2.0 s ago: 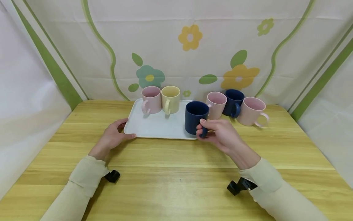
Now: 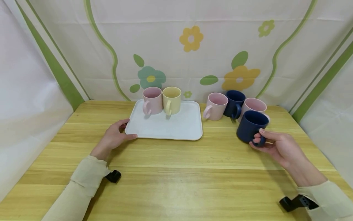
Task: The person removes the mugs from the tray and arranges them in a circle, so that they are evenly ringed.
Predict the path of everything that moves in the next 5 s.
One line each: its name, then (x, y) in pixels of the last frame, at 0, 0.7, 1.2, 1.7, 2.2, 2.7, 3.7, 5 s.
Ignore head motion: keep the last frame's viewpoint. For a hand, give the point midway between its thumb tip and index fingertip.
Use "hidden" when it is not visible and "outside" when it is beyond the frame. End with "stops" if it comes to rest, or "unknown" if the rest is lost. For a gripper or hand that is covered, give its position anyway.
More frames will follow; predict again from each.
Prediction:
right hand: (261, 133) (263, 135) (277, 125) (269, 112) (234, 106) (204, 108) (172, 108) (171, 111)

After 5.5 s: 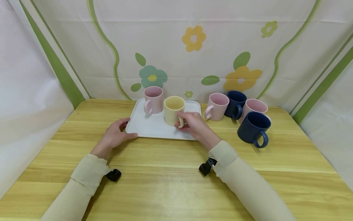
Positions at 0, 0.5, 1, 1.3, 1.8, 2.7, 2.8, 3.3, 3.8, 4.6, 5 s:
pale yellow mug: (174, 110) (177, 117) (185, 120) (194, 120) (209, 123) (224, 124) (224, 124) (223, 122) stops
right hand: (177, 116) (182, 122) (190, 125) (200, 126) (215, 129) (227, 129) (227, 128) (225, 128) (225, 128) (227, 118) (208, 115)

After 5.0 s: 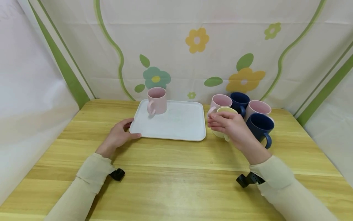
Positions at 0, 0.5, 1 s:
right hand: (211, 116) (190, 111) (172, 110)

